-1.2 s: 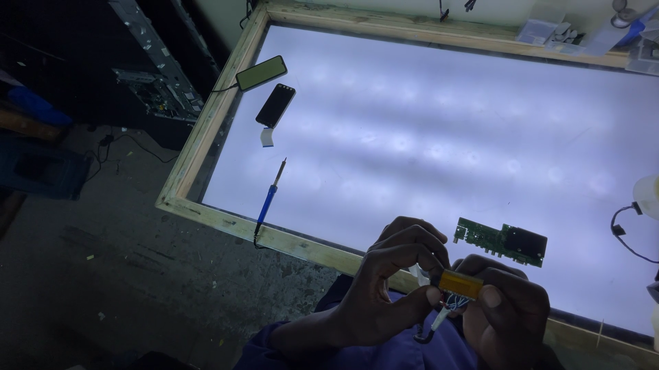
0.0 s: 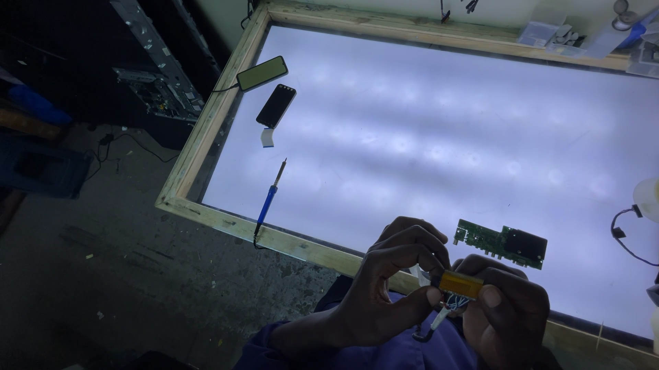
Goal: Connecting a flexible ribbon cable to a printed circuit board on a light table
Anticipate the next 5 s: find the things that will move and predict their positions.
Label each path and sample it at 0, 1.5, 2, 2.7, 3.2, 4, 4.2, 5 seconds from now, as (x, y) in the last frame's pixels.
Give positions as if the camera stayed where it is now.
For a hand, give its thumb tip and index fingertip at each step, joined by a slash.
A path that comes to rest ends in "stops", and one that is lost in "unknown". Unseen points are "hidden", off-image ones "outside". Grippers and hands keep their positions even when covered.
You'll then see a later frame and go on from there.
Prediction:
left hand: (446, 291)/(443, 279) (450, 300)/(443, 290) (444, 301)/(439, 293) (441, 300)/(439, 291) stops
right hand: (488, 290)/(472, 278) (489, 296)/(468, 288) (487, 297)/(466, 291) (485, 297)/(469, 285) (485, 296)/(470, 281) (486, 291)/(467, 283) (487, 291)/(469, 279) (486, 294)/(469, 277)

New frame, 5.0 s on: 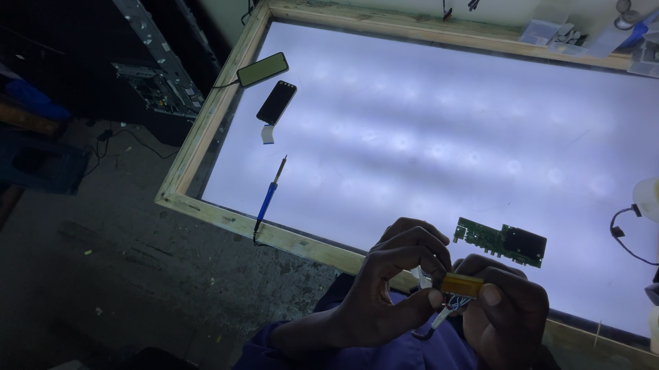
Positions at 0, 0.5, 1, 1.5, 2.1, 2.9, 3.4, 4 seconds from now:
left hand: (446, 291)/(444, 284) (446, 291)/(442, 285) (447, 291)/(443, 285) (449, 292)/(445, 284) (446, 289)/(444, 282) (449, 291)/(443, 283) (448, 290)/(444, 282) (441, 290)/(431, 279)
right hand: (487, 291)/(470, 274) (487, 289)/(467, 281) (485, 288)/(466, 288) (487, 290)/(471, 281) (486, 288)/(469, 291) (485, 288)/(467, 292) (484, 288)/(469, 289) (479, 284)/(462, 286)

